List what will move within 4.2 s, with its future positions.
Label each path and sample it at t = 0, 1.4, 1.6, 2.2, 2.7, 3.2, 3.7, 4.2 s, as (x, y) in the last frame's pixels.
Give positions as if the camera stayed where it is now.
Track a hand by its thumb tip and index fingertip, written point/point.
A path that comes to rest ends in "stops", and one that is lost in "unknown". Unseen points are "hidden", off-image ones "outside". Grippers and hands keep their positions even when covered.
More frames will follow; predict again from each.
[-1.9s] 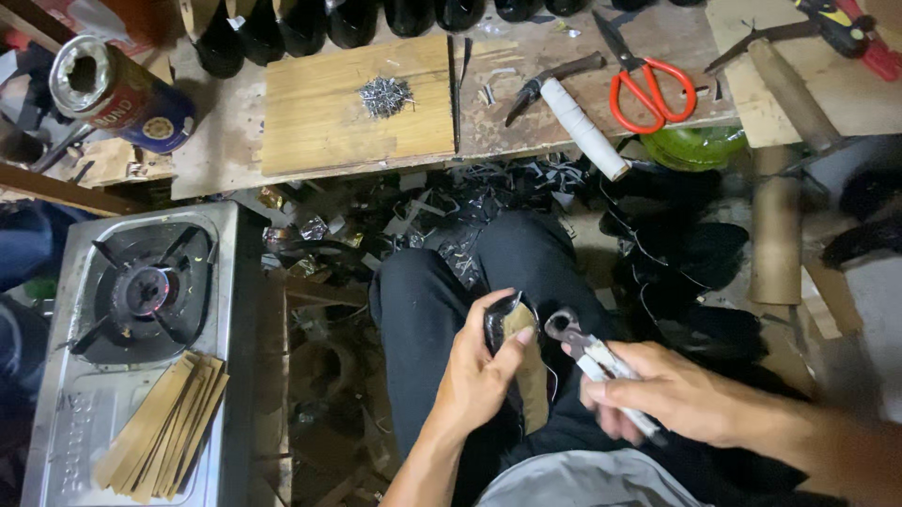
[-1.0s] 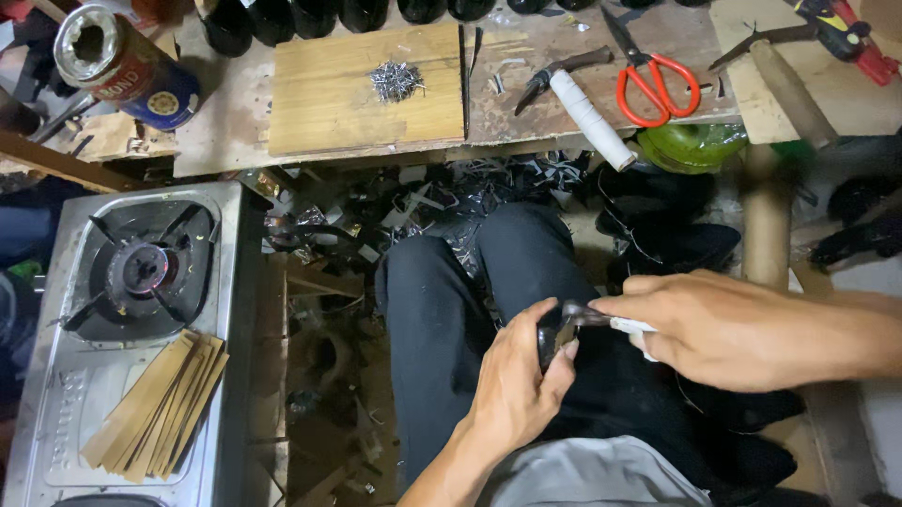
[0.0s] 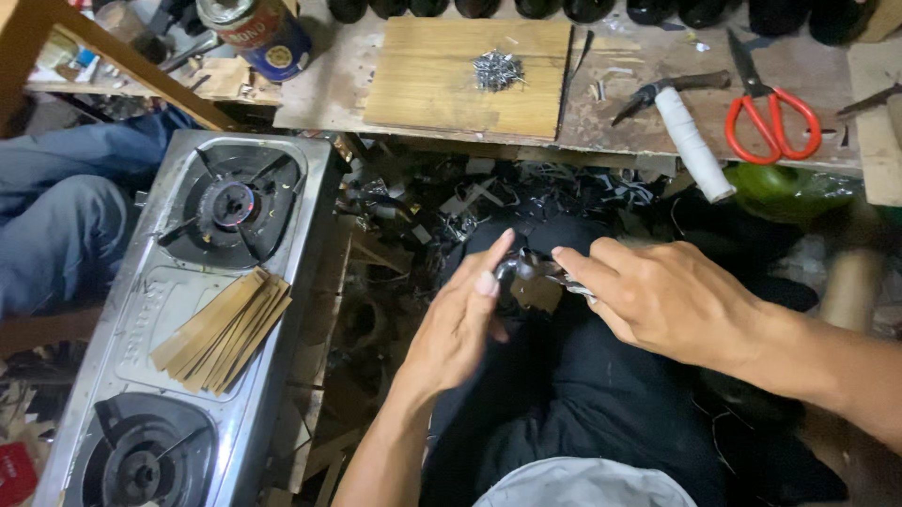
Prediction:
black shoe on a wooden last: (530, 282) (557, 309) (551, 302) (535, 303) (532, 305) (540, 312) (531, 306) (542, 314)
pincers with white-wrapped handles: (575, 286) (613, 328) (605, 322) (578, 330) (584, 315) (597, 345) (566, 335) (599, 347)
left hand: (486, 280)/(505, 235) (561, 319)/(550, 267) (553, 322)/(545, 266) (520, 295)/(531, 265) (528, 325)/(531, 270) (540, 319)/(536, 270) (520, 307)/(528, 269) (545, 338)/(539, 284)
right hand: (593, 305)/(555, 250) (629, 353)/(591, 322) (633, 335)/(575, 287) (573, 344)/(563, 306) (603, 331)/(562, 278) (586, 356)/(583, 345) (566, 347)/(552, 294) (616, 369)/(573, 308)

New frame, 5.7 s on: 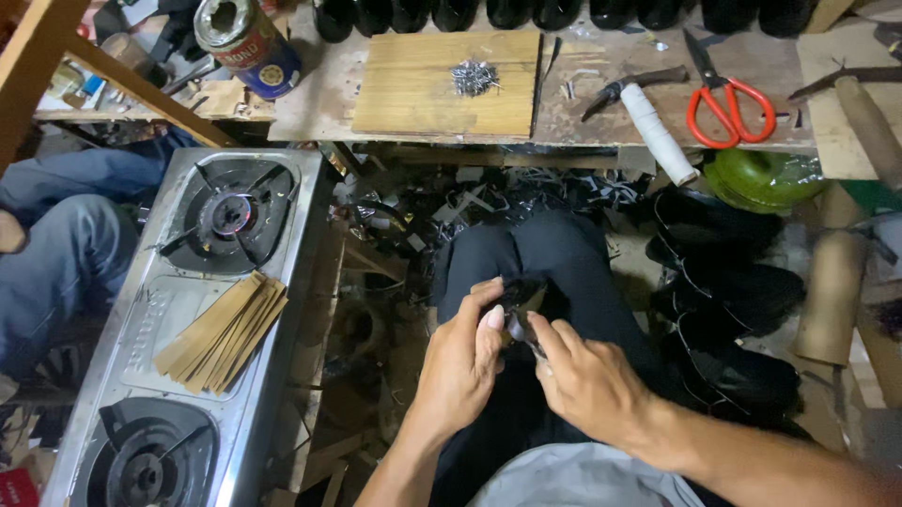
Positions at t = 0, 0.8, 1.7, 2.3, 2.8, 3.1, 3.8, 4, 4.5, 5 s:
black shoe on a wooden last: (519, 303) (511, 316) (512, 308) (513, 315) (513, 306) (511, 306) (513, 309) (512, 312) (511, 313) (499, 312)
pincers with white-wrapped handles: (540, 352) (551, 348) (533, 357) (549, 356) (542, 363) (527, 365) (533, 373) (539, 379) (544, 376) (564, 363)
left hand: (495, 315)/(498, 291) (496, 339)/(496, 307) (485, 317)/(489, 298) (494, 343)/(493, 314) (495, 331)/(496, 307) (487, 328)/(492, 305) (492, 341)/(493, 316) (489, 344)/(493, 310) (494, 349)/(493, 318) (467, 332)/(475, 315)
right hand: (539, 361)/(530, 314) (554, 365)/(541, 356) (536, 367)/(525, 325) (545, 371)/(538, 372) (558, 378)/(530, 332) (537, 377)/(525, 332) (534, 382)/(522, 351) (538, 388)/(526, 371) (536, 386)/(544, 387) (545, 367)/(532, 358)

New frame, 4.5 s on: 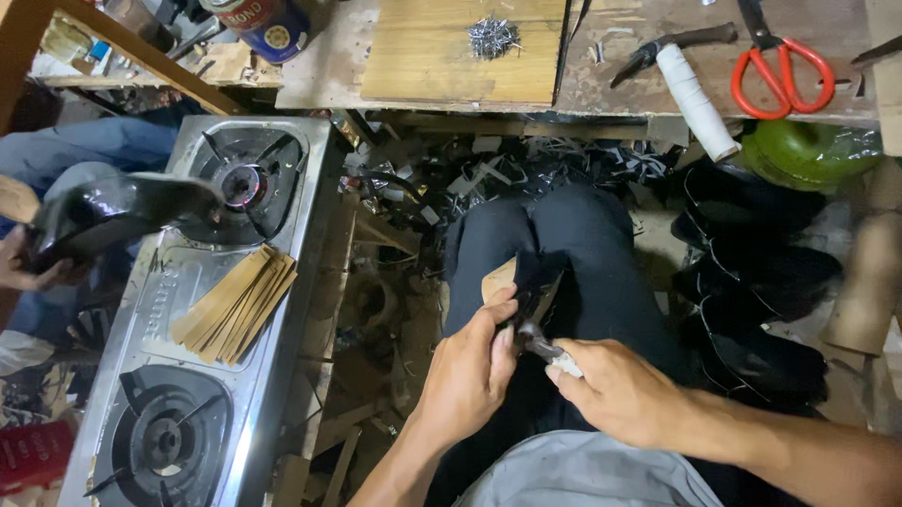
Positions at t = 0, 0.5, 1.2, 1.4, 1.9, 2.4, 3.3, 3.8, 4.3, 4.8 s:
black shoe on a wooden last: (528, 299) (516, 295) (514, 297) (528, 294) (518, 348) (529, 300) (555, 308) (562, 313) stops
pincers with white-wrapped handles: (561, 362) (581, 350) (556, 355) (567, 355) (572, 158) (540, 11) (572, 45) stops
hammer with white-wrapped handle: (691, 94) (691, 94) (691, 94) (691, 94) (691, 94) (691, 94) (832, 269) (615, 284) (636, 270) (731, 227)
left hand: (510, 335)/(509, 303) (482, 315)/(491, 298) (471, 292)/(483, 278) (503, 313)/(505, 295) (494, 305)/(519, 317) (473, 254)/(506, 232) (530, 205)/(571, 229) stops
right hand: (553, 374)/(560, 375) (563, 359)/(549, 348) (555, 364)/(552, 365) (577, 376)/(550, 352) (566, 181)/(564, 149) (531, 29)/outside (763, 284)/(787, 228) (600, 290)/(605, 282) (622, 280)/(633, 260) (691, 257)/(685, 213)

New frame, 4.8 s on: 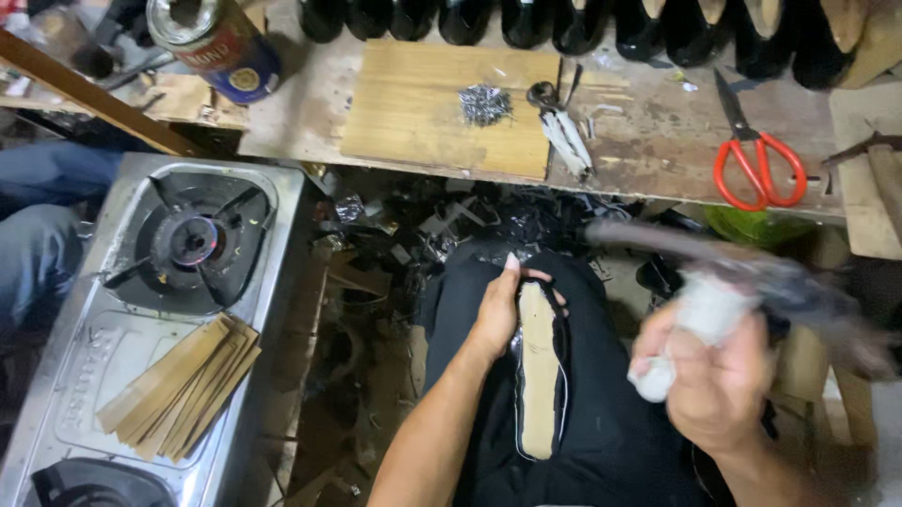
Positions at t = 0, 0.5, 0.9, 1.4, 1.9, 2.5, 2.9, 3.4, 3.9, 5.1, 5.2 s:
black shoe on a wooden last: (538, 366) (538, 366) (539, 366) (545, 379) (489, 369) (538, 379) (514, 383) (548, 424) (557, 410) (539, 375) (529, 351)
hammer with white-wrapped handle: (705, 313) (756, 307) (675, 313) (690, 183) stops
left hand: (508, 256)/(547, 278) (499, 252)/(547, 277) (501, 251)/(550, 273) (513, 283)/(549, 286) (404, 287)/(453, 269) (449, 279)/(512, 247) (449, 273)/(502, 278) (520, 412)/(531, 328) (557, 405)/(547, 317) (545, 343)/(522, 279) (530, 320)/(502, 258)
right hand: (670, 343)/(662, 295) (624, 311)/(623, 264) (627, 323)/(622, 322) (663, 198)/(690, 145) (597, 347)/(590, 317) (562, 461)/(588, 409) outside/(569, 463) (554, 405)/(550, 318) (578, 370)/(575, 313) (533, 146)/(552, 99) (527, 140)/(544, 101)

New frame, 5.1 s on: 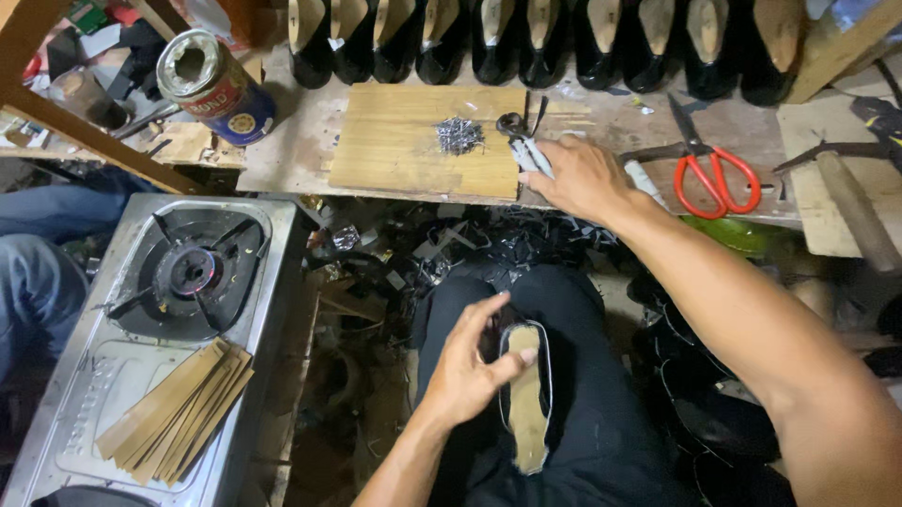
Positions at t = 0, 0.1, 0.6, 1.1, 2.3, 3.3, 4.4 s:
black shoe on a wooden last: (524, 389) (513, 365) (518, 357) (530, 363) (503, 363) (552, 369) (522, 347)
pincers with white-wrapped handles: (527, 152) (524, 150) (633, 244) (573, 373) (516, 131) (640, 401) (561, 357)
left hand: (529, 357)/(505, 297) (512, 335)/(484, 278) (524, 335)/(491, 272) (540, 352)/(516, 284) (504, 351)/(472, 285) (562, 397)/(550, 321) (535, 347)/(520, 286)
right hand: (507, 172)/(521, 130) (501, 167)/(515, 132) (616, 275)/(614, 265) (588, 390)/(564, 380) (501, 143)/(504, 158) (628, 412)/(622, 421) (549, 361)/(546, 344)

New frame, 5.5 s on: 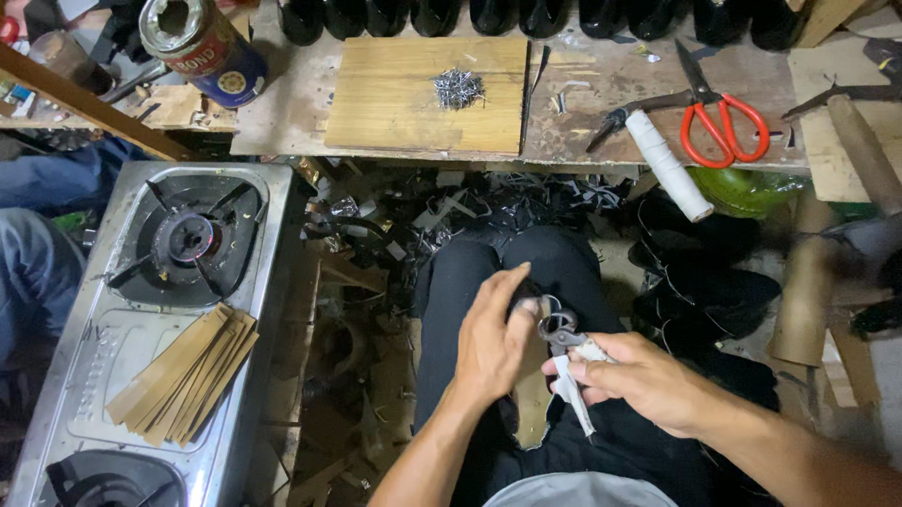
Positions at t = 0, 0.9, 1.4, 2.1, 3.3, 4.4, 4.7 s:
black shoe on a wooden last: (530, 366) (550, 361) (572, 344) (559, 339) (568, 383) (531, 416) (540, 420)
pincers with white-wrapped handles: (572, 359) (618, 371) (645, 374) (619, 366) (649, 409) (624, 446) (626, 448)
left hand: (526, 305)/(523, 267) (556, 360)/(539, 292) (584, 375)/(577, 297) (567, 358)/(562, 289) (563, 411)/(546, 320) (494, 410)/(510, 372) (503, 417)/(521, 379)
right hand: (573, 364)/(553, 366) (606, 377)/(600, 388) (630, 380)/(631, 379) (610, 371)/(591, 362) (645, 418)/(627, 371) (628, 451)/(575, 447) (626, 449)/(596, 464)

